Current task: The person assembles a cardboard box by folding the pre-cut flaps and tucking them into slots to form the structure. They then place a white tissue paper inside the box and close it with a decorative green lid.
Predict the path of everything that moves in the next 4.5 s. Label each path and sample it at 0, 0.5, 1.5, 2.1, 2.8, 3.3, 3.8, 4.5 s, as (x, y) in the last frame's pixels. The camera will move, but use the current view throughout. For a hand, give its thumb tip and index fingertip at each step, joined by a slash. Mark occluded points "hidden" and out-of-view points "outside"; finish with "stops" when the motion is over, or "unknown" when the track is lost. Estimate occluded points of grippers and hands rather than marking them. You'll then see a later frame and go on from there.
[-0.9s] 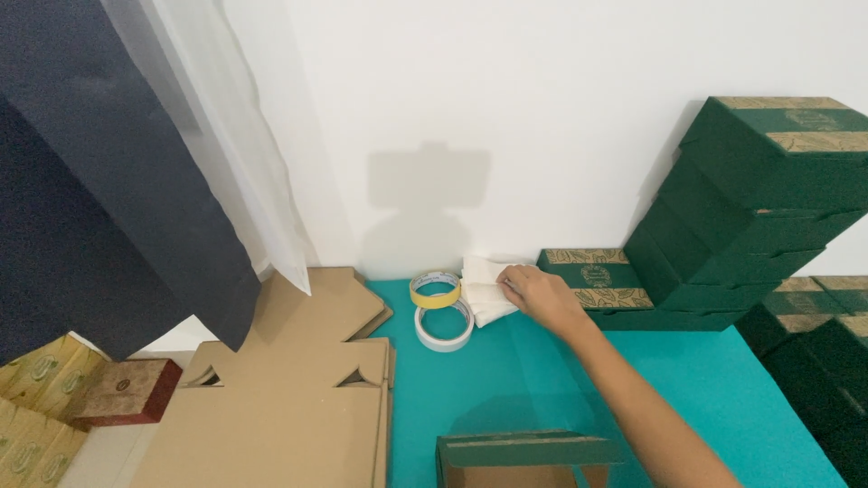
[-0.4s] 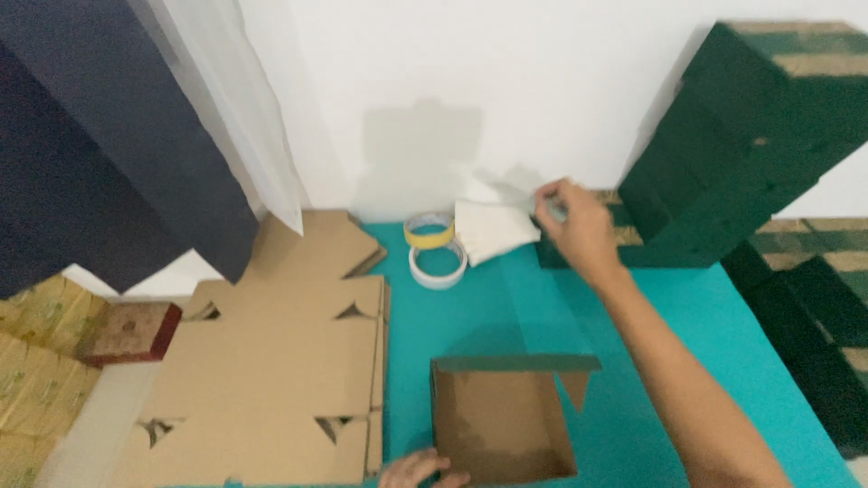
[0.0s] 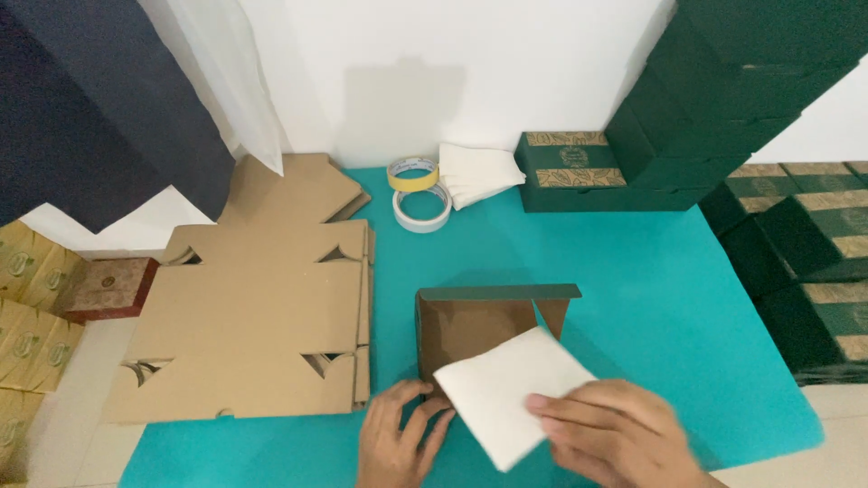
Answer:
green cardboard box with patterned lid: (481, 332) (481, 336) (489, 354) (488, 356) (487, 358) (484, 354) stops
white tissue paper sheet: (509, 393) (467, 346) (481, 363) hidden hidden hidden hidden hidden
left hand: (451, 414)/(441, 398) (449, 415)/(445, 403) (420, 343)/(429, 304) (411, 384)/(426, 343) (440, 413)/(433, 352) (440, 407)/(440, 359) (435, 401)/(441, 361) (460, 361)/(462, 333)
right hand: (544, 452)/(543, 422) (484, 366)/(473, 364) (575, 353)/(581, 314) (569, 386)/(549, 353) (555, 419)/(541, 361) (546, 405)/(531, 375) (547, 404)/(530, 375) (516, 372)/(501, 327)

